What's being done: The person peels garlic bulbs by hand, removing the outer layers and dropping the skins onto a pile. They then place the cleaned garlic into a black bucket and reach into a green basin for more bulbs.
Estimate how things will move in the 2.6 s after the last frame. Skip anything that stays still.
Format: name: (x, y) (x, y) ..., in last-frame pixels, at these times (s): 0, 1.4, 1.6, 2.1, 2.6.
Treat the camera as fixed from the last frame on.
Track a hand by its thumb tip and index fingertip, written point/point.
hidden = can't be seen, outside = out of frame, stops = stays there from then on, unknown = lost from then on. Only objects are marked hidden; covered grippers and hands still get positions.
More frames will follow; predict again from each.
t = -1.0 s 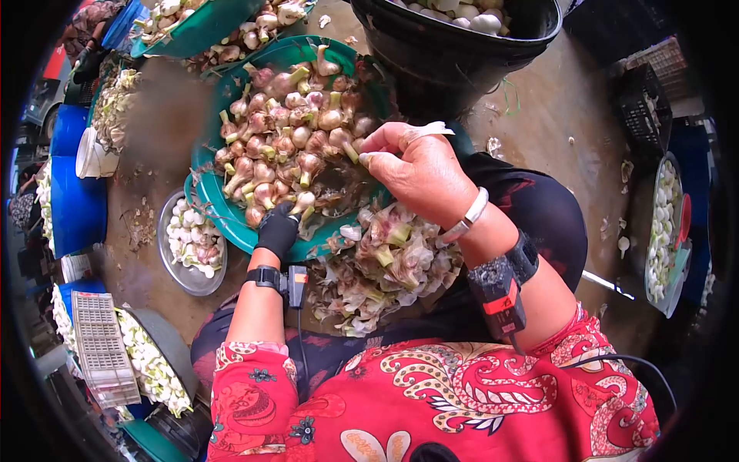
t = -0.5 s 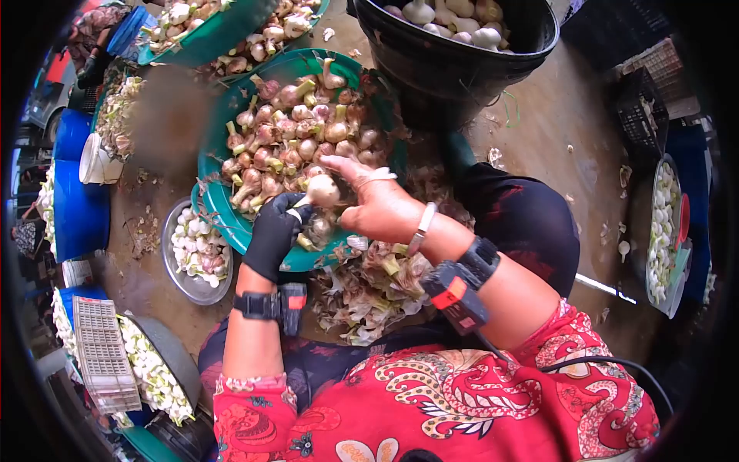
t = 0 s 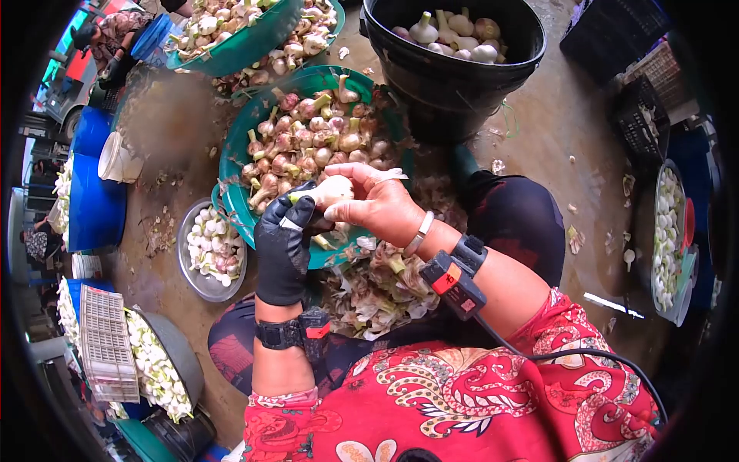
garlic bulb with stem: (333, 192) (348, 233) (346, 222) (318, 212) (305, 86)
garlic skin: hidden (325, 208) (332, 187) (318, 188) (370, 237)
left hand: (307, 201)/(316, 190) (317, 213)/(316, 190) (327, 224)/(322, 197) (291, 206)/(307, 195) (257, 137)/(275, 125)
right hand: (327, 214)/(325, 170) (336, 201)/(328, 224) (338, 191)/(327, 200) (339, 188)/(324, 180) (386, 225)/(391, 225)

